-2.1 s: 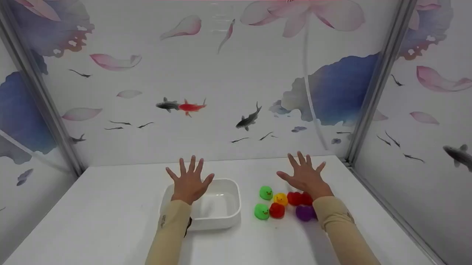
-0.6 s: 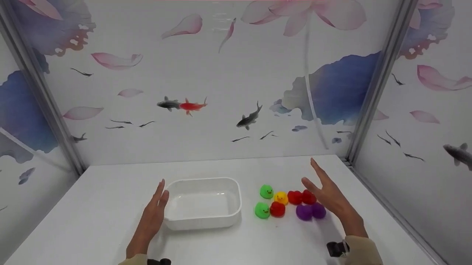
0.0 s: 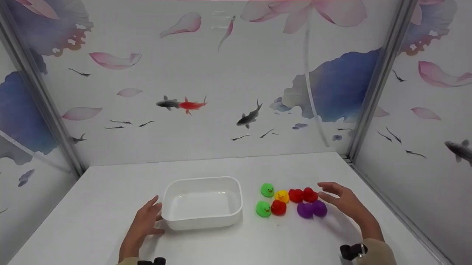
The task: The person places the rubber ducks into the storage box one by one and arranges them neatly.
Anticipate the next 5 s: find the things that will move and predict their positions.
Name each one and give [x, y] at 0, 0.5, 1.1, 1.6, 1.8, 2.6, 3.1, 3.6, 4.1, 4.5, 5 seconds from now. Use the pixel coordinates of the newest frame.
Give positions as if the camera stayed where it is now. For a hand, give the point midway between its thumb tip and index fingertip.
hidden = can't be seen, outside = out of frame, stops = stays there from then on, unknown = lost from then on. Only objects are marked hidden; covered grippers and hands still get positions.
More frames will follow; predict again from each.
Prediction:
purple rubber duck: [319, 209] [319, 209] [320, 209] [321, 203] [320, 198] [290, 173] [258, 163] [231, 162] [209, 167] [199, 177] [188, 188]
right hand: [320, 189] [321, 204] [321, 206] [322, 200] [320, 194] [293, 170] [261, 161] [235, 159] [213, 166] [202, 175] [191, 187]

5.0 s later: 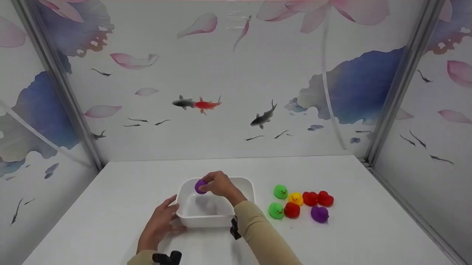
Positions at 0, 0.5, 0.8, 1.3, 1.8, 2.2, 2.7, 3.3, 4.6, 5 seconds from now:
purple rubber duck: [201, 187] [198, 192] [197, 193] [197, 196] stops
right hand: [204, 186] [201, 190] [200, 192] [201, 195] [205, 190] [209, 189] [240, 186] [282, 179] [321, 205] [322, 210]

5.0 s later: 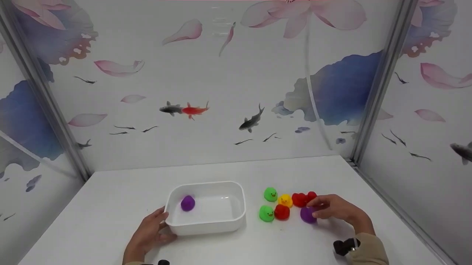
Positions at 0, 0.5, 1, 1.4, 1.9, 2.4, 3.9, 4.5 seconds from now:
purple rubber duck: [308, 215] [308, 214] [307, 207] [297, 196] [288, 186] [275, 183] [218, 175] [205, 184]
right hand: [312, 211] [312, 211] [310, 206] [298, 194] [289, 186] [278, 181] [221, 174] [207, 184]

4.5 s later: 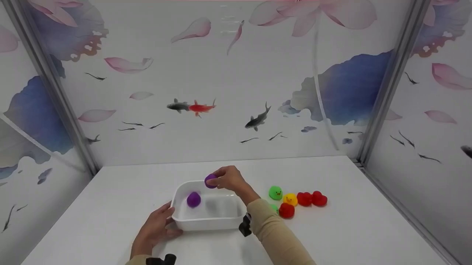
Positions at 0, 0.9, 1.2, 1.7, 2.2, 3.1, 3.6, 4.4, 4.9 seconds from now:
purple rubber duck: [211, 181] [209, 196] stops
right hand: [213, 181] [211, 195] [211, 196] [210, 197] [214, 190] [263, 180] [283, 177] [316, 181] [319, 190]

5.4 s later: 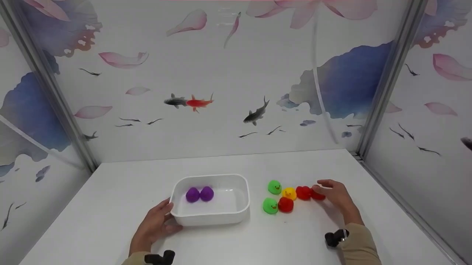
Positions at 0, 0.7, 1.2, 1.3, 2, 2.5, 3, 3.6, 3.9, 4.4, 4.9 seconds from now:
red rubber duck: [318, 193] [317, 192] [319, 191] [319, 190] [317, 185] [310, 181] [300, 175] [275, 164] [261, 161] [238, 167] [226, 178]
right hand: [318, 185] [316, 187] [319, 188] [319, 187] [319, 183] [313, 179] [304, 173] [280, 163] [266, 161] [243, 166] [230, 178]

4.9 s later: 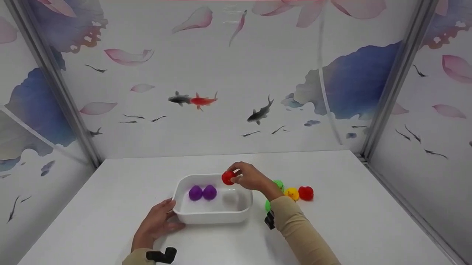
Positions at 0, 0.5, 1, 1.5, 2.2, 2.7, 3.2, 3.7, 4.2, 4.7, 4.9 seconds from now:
red rubber duck: [229, 177] [226, 186] [224, 191] stops
right hand: [233, 177] [230, 185] [229, 190] [226, 189] [239, 176] [267, 169] [279, 169] [283, 172] [282, 178] [282, 180] [281, 182]

